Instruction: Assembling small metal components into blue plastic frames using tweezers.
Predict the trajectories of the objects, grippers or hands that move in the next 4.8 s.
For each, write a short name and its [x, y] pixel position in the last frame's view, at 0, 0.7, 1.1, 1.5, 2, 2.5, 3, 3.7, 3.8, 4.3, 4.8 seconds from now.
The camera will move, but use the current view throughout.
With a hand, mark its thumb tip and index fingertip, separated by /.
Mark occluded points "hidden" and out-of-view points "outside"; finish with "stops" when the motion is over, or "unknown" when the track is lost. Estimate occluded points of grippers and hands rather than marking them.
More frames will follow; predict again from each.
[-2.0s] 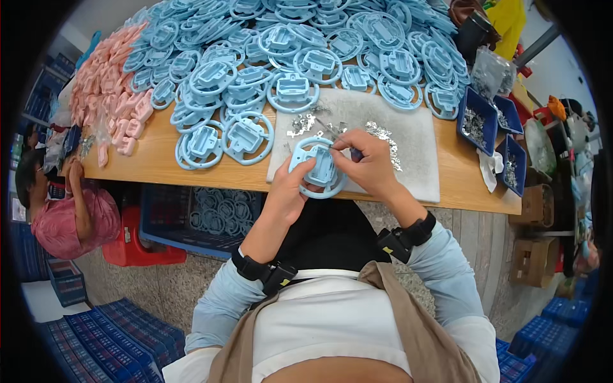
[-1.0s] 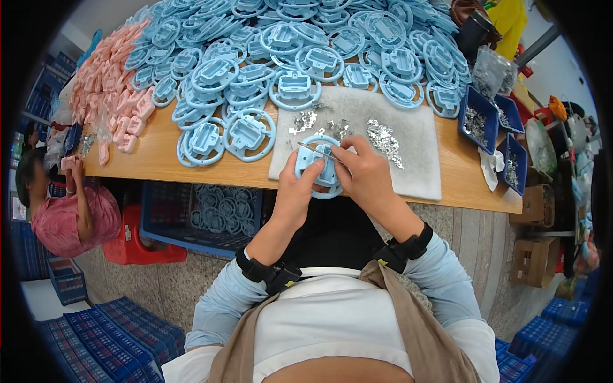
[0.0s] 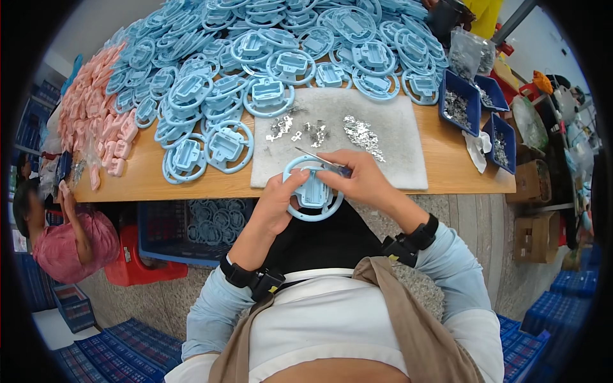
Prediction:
light blue round plastic frame: [313, 188] [296, 180] [297, 177] stops
thin metal tool with dark blue handle: [328, 163] [346, 140] [303, 148] [284, 154] [282, 160] [309, 164] [305, 164] [306, 167] [306, 167] [299, 170] [298, 168]
left hand: [302, 170]/[311, 171] [284, 167]/[293, 166] [280, 159]/[294, 160] [281, 159]/[294, 159] [282, 161]/[295, 163] [278, 157]/[288, 155] [279, 159]/[289, 156] [278, 160]/[288, 156] [278, 160]/[288, 156] [282, 165]/[287, 160] [279, 161]/[288, 158]
right hand: [324, 175]/[320, 161] [345, 151]/[345, 146] [298, 157]/[302, 152] [298, 162]/[299, 154] [302, 166]/[298, 160] [327, 178]/[307, 159] [324, 179]/[304, 162] [323, 183]/[304, 166] [323, 184]/[304, 166] [318, 193]/[302, 167] [317, 188]/[296, 165]

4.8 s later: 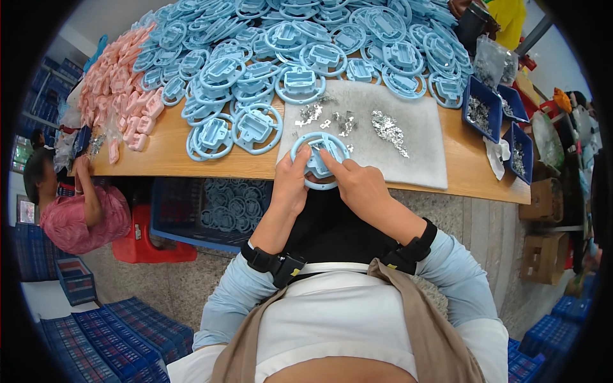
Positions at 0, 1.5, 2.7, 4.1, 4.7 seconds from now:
light blue round plastic frame: [320, 161] [291, 187] hidden hidden hidden
light blue round plastic frame: [257, 127] [257, 127] [251, 144] [288, 168] [306, 181]
thin metal tool with dark blue handle: [325, 155] [305, 129] [283, 138] [325, 118] [315, 147]
left hand: [306, 147]/[315, 145] [272, 171]/[280, 168] [273, 169]/[266, 155] [278, 164]/[284, 150] [300, 176]/[305, 159]
right hand: [341, 177]/[323, 152] [304, 137]/[299, 130] [269, 134]/[268, 135] [310, 123]/[308, 117] [308, 161]/[302, 151]

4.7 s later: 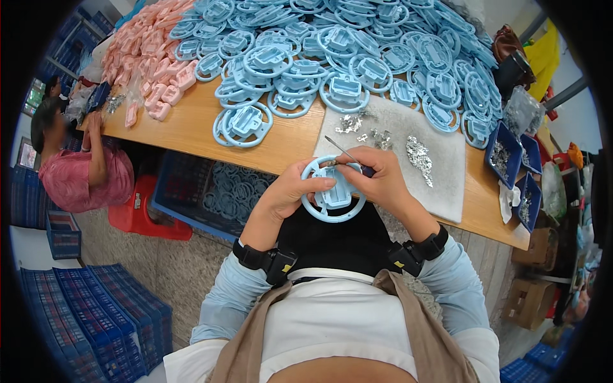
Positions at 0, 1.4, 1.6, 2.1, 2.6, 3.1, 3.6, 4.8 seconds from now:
light blue round plastic frame: [333, 189] [343, 197] [348, 188] [342, 179] [339, 176] [345, 190] [329, 168] [338, 179]
thin metal tool with dark blue handle: [352, 159] [362, 170] [359, 163] [353, 176] [347, 176] [389, 173] [382, 163] [355, 170]
left hand: [332, 184]/[336, 167] [341, 177]/[348, 178] [348, 183]/[350, 169] [340, 174]/[341, 165] [334, 170]/[336, 165] [346, 177]/[350, 171] [328, 160]/[331, 157] [339, 174]/[339, 164]
right hand: [343, 171]/[339, 160] [357, 182]/[353, 172] [357, 173]/[356, 161] [364, 195]/[352, 174] [357, 195]/[351, 171] [383, 177]/[378, 170] [386, 169]/[386, 166] [354, 175]/[354, 162]

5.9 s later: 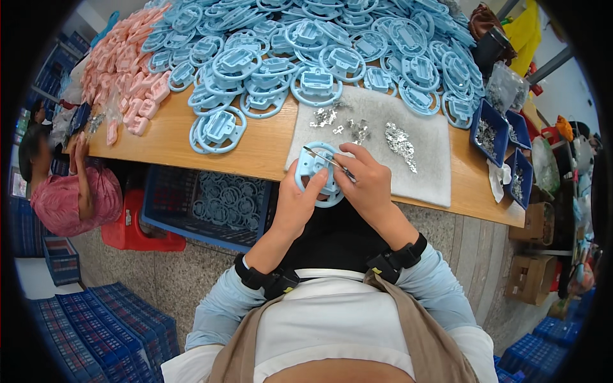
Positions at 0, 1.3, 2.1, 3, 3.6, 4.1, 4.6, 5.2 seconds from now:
light blue round plastic frame: [321, 174] [321, 187] [313, 169] [318, 172] stops
thin metal tool with dark blue handle: [335, 164] [340, 157] [392, 143] [361, 156] [308, 160] [326, 144] [321, 145] [310, 163]
left hand: [324, 171]/[321, 159] [315, 170]/[325, 172] [304, 155]/[312, 156] [306, 152]/[319, 154] stops
right hand: [338, 170]/[339, 158] [331, 178]/[333, 160] [392, 147]/[393, 145] [357, 166]/[357, 160] [327, 163]/[327, 160] [330, 154]/[331, 148] [328, 155]/[330, 150] [328, 168]/[326, 158]

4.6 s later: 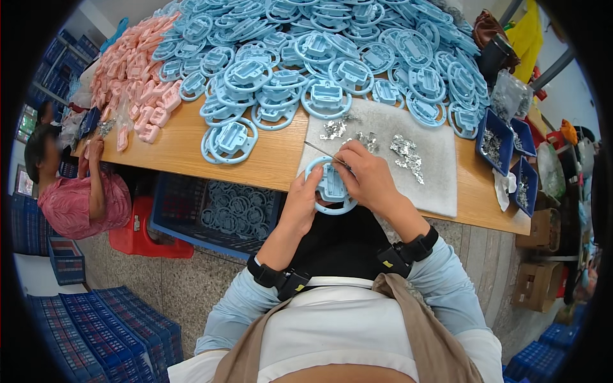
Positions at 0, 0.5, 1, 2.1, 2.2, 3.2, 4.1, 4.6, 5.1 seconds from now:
light blue round plastic frame: [332, 185] [330, 185] [324, 174] [324, 175] [324, 174] [324, 175] [292, 198] [251, 231] hidden
thin metal tool with dark blue handle: [331, 157] [320, 175] [336, 168] [335, 170] [334, 168] [331, 168] [316, 178] [268, 209] [292, 194]
left hand: [317, 166]/[329, 165] [318, 166]/[328, 167] [309, 158]/[321, 158] [310, 158]/[320, 158] [310, 158]/[320, 158] [310, 159]/[322, 159] [275, 184]/[287, 183] [233, 219]/[240, 211] [215, 205]/[222, 203]
right hand: [338, 167]/[340, 163] [338, 179]/[336, 170] [352, 189]/[337, 168] [349, 191]/[333, 171] [349, 190]/[334, 170] [346, 194]/[332, 169] [315, 190]/[311, 177] [264, 216]/[261, 209] [232, 179]/[241, 162]

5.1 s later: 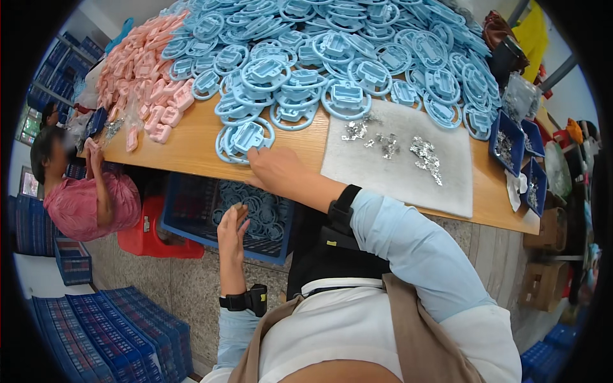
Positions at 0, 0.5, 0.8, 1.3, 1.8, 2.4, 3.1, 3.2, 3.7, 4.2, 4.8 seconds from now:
light blue round plastic frame: [247, 140] [278, 167] [313, 185] [338, 175] stops
thin metal tool with dark blue handle: [313, 195] [341, 178] [359, 168] [364, 138] [349, 160] [356, 167] [360, 167] [356, 168] [348, 169] [356, 164] [353, 168]
left hand: [231, 207]/[237, 204] [247, 177]/[270, 178] [305, 182]/[311, 171] [330, 172]/[333, 160] [332, 171]/[334, 162] [332, 173]/[333, 163] [336, 172]/[335, 159] stops
right hand: [250, 181]/[259, 163] [293, 196]/[292, 190] [351, 169]/[346, 159] [367, 149]/[365, 142] [356, 166]/[354, 159] [358, 171]/[350, 157] [369, 181]/[360, 160] [370, 188]/[358, 166] [362, 192]/[350, 168] stops

